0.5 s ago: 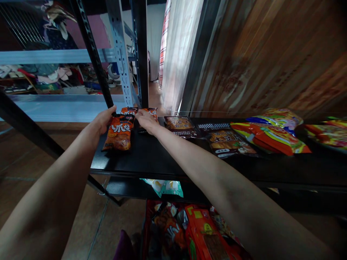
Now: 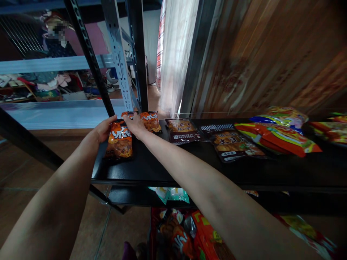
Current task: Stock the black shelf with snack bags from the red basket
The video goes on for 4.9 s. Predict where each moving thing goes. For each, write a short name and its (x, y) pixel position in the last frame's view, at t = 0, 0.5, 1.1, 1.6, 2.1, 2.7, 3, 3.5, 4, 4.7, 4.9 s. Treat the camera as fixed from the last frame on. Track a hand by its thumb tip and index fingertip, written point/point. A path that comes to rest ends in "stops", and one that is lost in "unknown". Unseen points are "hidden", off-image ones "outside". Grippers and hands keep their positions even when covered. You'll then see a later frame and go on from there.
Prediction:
left hand: (118, 117)/(123, 121) (122, 122)/(126, 119) (122, 124)/(124, 118) (122, 123)/(123, 118) (123, 122)/(126, 121) (110, 117)/(114, 116) (141, 129)/(147, 126) (153, 136)/(150, 127) stops
right hand: (124, 114)/(129, 114) (127, 119)/(132, 117) (127, 121)/(131, 119) (127, 121)/(130, 119) (127, 121)/(130, 119) (137, 122)/(135, 114) (153, 127)/(148, 119) (155, 127)/(153, 122) (156, 128)/(153, 123) stops

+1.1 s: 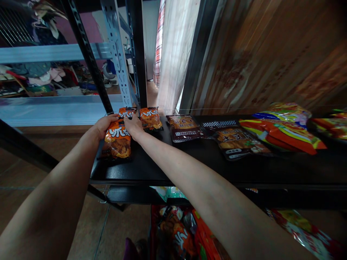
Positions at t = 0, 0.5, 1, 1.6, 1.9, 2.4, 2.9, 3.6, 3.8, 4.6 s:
left hand: (120, 121)/(123, 114) (121, 119)/(122, 114) (121, 118)/(125, 117) (108, 112)/(111, 111) (141, 125)/(147, 123) (154, 133)/(150, 123) (152, 133)/(151, 125) (152, 134)/(151, 126) (152, 134)/(151, 126) (149, 131)/(148, 125)
right hand: (126, 117)/(130, 116) (126, 117)/(129, 115) (126, 117)/(129, 116) (137, 118)/(135, 110) (154, 123)/(149, 115) (156, 124)/(154, 119) (156, 125)/(153, 119) stops

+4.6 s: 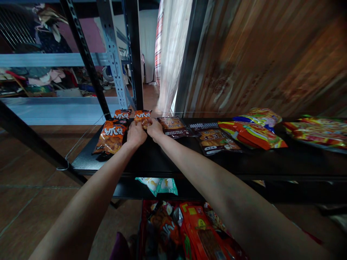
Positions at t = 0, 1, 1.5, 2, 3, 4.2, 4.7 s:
orange snack bag with white lettering: (166, 229) (166, 229) (164, 226) (162, 223) outside outside outside
left hand: (141, 130)/(141, 125) (166, 181)/(176, 182) unknown
right hand: (147, 127)/(146, 120) (175, 160)/(167, 146) outside/(180, 255) (192, 248)/(186, 231) (214, 239)/(199, 222) (197, 222)/(195, 223) (202, 218)/(201, 216)

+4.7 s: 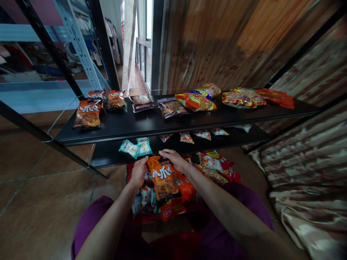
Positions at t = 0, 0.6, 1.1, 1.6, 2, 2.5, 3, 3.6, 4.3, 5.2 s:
orange snack bag with white lettering: (163, 178) (157, 175) (157, 174) (155, 171) (155, 169) (151, 168) (149, 170) (150, 170) (149, 172) (148, 177)
left hand: (149, 157)/(150, 162) (144, 156)/(143, 161) (142, 157)/(142, 161) (140, 153)/(140, 156) (146, 156)/(146, 156) (145, 158)/(143, 158) (143, 158)/(142, 158) (143, 157)/(142, 157) (144, 156)/(139, 150) (140, 158)/(136, 159)
right hand: (159, 153)/(161, 155) (168, 158)/(162, 162) (162, 190)/(162, 191) (158, 189)/(165, 191) (157, 187)/(163, 191) (163, 180)/(168, 184) (163, 183)/(169, 186) (162, 184)/(163, 180) (163, 184)/(162, 179) (159, 187)/(162, 189)

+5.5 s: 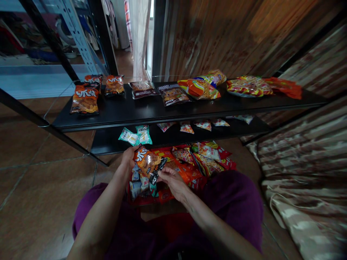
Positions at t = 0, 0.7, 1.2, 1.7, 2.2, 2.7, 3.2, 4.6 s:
orange snack bag with white lettering: (148, 163) (158, 153) (152, 154) (154, 155) (152, 157) (149, 160) (155, 157) (153, 153)
left hand: (141, 146)/(138, 147) (143, 145)/(145, 148) (148, 150)/(147, 148) (144, 146)/(147, 145) unknown
right hand: (158, 172)/(161, 175) (171, 166)/(170, 167) (164, 174)/(161, 169) (168, 168)/(171, 168) (166, 171)/(169, 168) (167, 167)/(165, 162) (165, 141)/(167, 142) (166, 158)/(160, 158)

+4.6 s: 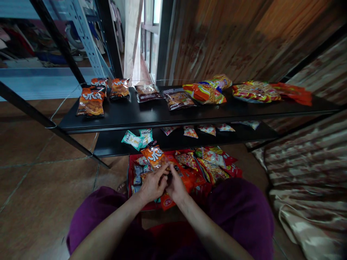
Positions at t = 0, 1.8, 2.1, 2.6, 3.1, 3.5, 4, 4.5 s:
orange snack bag with white lettering: (157, 157) (162, 177) (166, 174) (144, 141) (121, 90) (120, 97) stops
left hand: (168, 180)/(171, 169) (153, 156)/(155, 157) (163, 167)/(164, 162) (142, 132)/(143, 133) (119, 92)/(111, 84) (115, 101)/(111, 95) stops
right hand: (170, 164)/(163, 163) (169, 159)/(172, 159) (173, 155)/(175, 155) (151, 156)/(155, 135) (126, 104)/(130, 91) (123, 107)/(125, 97) stops

